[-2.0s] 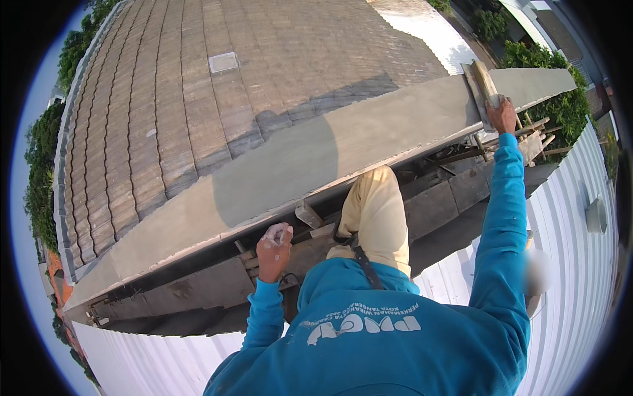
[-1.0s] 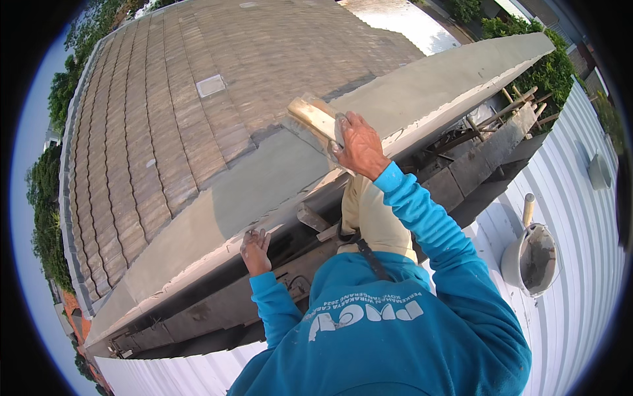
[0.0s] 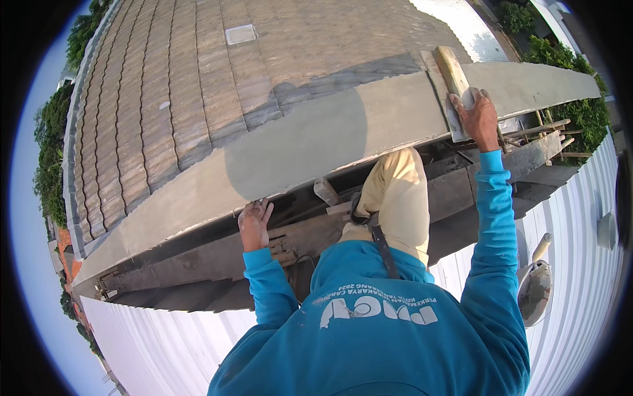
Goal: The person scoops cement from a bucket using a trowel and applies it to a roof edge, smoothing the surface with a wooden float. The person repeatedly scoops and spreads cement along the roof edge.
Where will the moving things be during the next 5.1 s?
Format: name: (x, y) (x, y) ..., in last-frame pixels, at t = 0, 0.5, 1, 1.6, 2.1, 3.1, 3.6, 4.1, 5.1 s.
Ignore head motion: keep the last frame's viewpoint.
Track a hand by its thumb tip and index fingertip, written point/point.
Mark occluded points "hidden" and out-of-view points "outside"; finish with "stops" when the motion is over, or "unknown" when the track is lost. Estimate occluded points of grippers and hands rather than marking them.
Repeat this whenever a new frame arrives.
plastering float with wooden handle: (454, 89) (258, 167) (480, 114) (461, 94) (262, 162) (472, 94) (266, 171) (431, 94) (410, 104)
right hand: (453, 97)/(471, 93) (262, 181)/(276, 161) (482, 120)/(471, 120) (460, 96)/(476, 101) (271, 171)/(283, 149) (470, 94)/(486, 100) (269, 186)/(277, 161) (434, 106)/(449, 89) (413, 117)/(428, 104)

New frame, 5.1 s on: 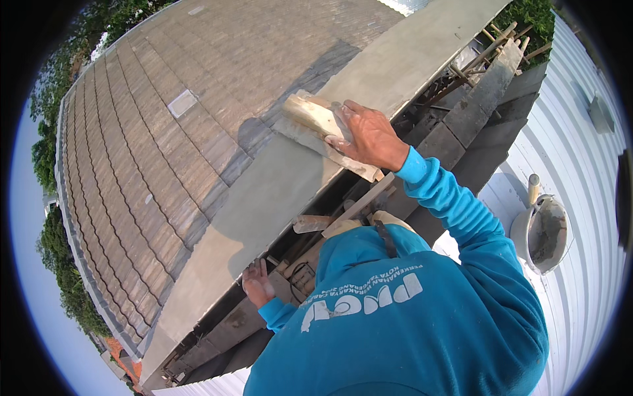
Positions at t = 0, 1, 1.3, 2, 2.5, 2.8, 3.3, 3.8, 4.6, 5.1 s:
plastering float with wooden handle: (324, 129) (261, 204) (232, 266) (437, 31) (370, 43) (316, 139) (229, 237) (215, 254) (323, 107) (246, 205)
left hand: (250, 270)/(249, 261) (262, 268)/(253, 256) (271, 266)/(255, 254) (263, 270)/(248, 261) (266, 260)/(251, 257) (264, 257)/(247, 263) (269, 256)/(245, 261) (269, 253)/(248, 255) (267, 259)/(245, 262) (265, 258)/(246, 260)
right hand: (332, 141)/(343, 117) (266, 215)/(268, 193) (244, 269)/(232, 251) (438, 35)/(448, 22) (395, 41)/(378, 21) (332, 119)/(301, 128) (226, 219)/(210, 232) (206, 240)/(198, 253) (355, 99)/(327, 80) (262, 214)/(251, 191)

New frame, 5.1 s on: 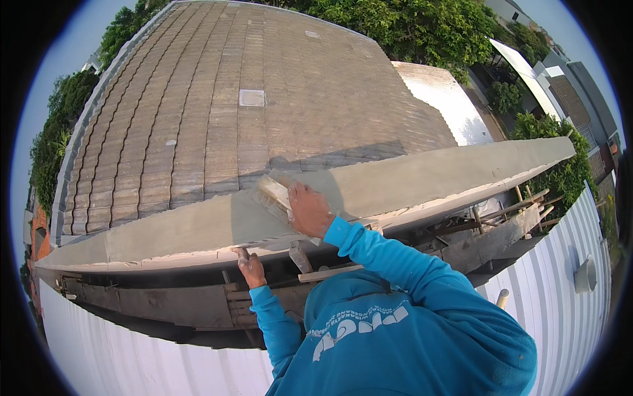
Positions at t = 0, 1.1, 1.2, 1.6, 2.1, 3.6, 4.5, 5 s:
plastering float with wooden handle: (283, 198) (511, 176) (506, 189) (497, 217) (485, 221) (472, 217) (483, 218) (476, 178)
left hand: (253, 254)/(234, 245) (249, 257)/(235, 246) (247, 256)/(234, 247) (261, 252)/(246, 247) (277, 247)/(265, 235) (258, 248)/(249, 238) (256, 245)/(253, 237) (252, 245)/(253, 239)
right hand: (290, 214)/(294, 191) (518, 184)/(512, 177) (511, 198)/(506, 189) (492, 224)/(494, 216) (481, 229)/(483, 221) (477, 229)/(474, 216) (491, 226)/(486, 216) (476, 181)/(488, 178)

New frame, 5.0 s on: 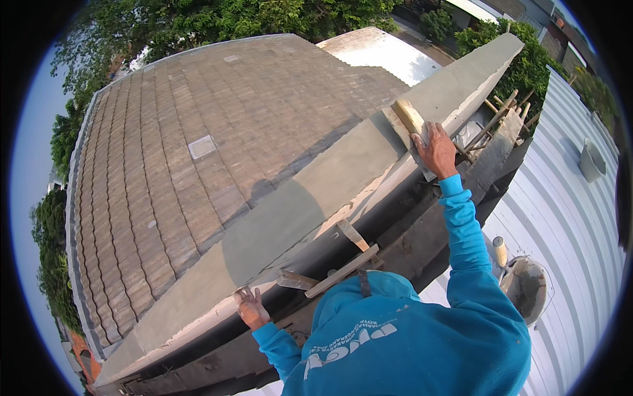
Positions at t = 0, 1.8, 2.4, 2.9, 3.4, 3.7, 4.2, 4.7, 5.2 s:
plastering float with wooden handle: (414, 132) (454, 95) (440, 89) (442, 95) (456, 83) (461, 79) (466, 74) (423, 106) (376, 153)
left hand: (238, 293)/(238, 287) (241, 308)/(235, 298) unknown
right hand: (415, 135)/(428, 124) (438, 104)/(450, 101) (443, 95)/(451, 85) (448, 98)/(455, 88) (456, 87)/(466, 82) (460, 83)/(469, 79) (465, 76)/(474, 76) (424, 112)/(434, 99) (382, 166)/(384, 141)

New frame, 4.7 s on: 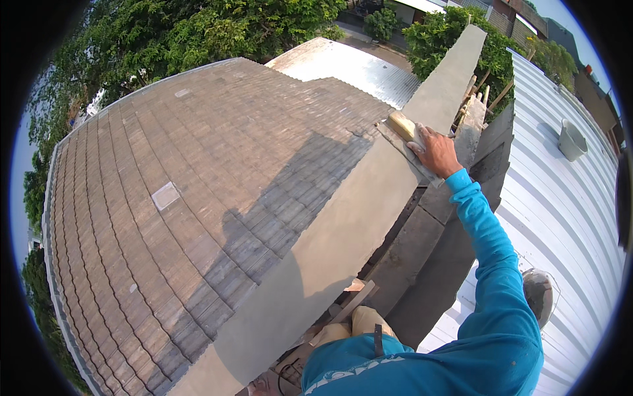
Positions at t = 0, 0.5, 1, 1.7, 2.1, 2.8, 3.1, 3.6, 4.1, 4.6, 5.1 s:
plastering float with wooden handle: (408, 137) (366, 211) (432, 94) (418, 109) (317, 263) (323, 267) (385, 172) (335, 210) (272, 275) (243, 325) (237, 367)
right hand: (411, 145)/(420, 126) (375, 224)/(375, 195) (436, 99)/(440, 86) (420, 113)/(427, 100) (333, 273)/(328, 245) (341, 271)/(338, 244) (381, 183)/(391, 160) (336, 224)/(340, 199) (287, 288)/(273, 267) (267, 330)/(243, 314) (247, 357)/(221, 353)

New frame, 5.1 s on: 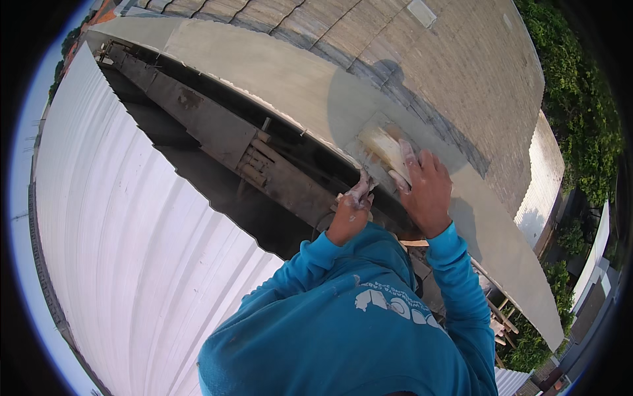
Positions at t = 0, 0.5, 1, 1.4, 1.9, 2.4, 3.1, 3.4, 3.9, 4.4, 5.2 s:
plastering float with wooden handle: (392, 158) (359, 133) (255, 78) (429, 189) (519, 242) (386, 216) (247, 106) (238, 66) (182, 37) (195, 53) (169, 46)
left hand: (364, 199)/(365, 169) (371, 196)/(363, 164) (369, 190)/(358, 155) (362, 185)/(354, 153) (388, 204)/(388, 186) (365, 234)/(374, 209) (250, 122)/(229, 111) (238, 79)/(224, 59) (182, 42)/(171, 38) (197, 57)/(185, 52) (172, 48)/(165, 48)
right hand: (413, 174)/(421, 144) (382, 132)/(353, 112) (268, 72)/(250, 60) (451, 194)/(429, 177) (514, 260)/(524, 233) (405, 214)/(391, 197) (376, 134)/(376, 103) (416, 147)/(420, 118) (509, 217)/(532, 210) (523, 229)/(529, 224) (529, 233)/(536, 224)

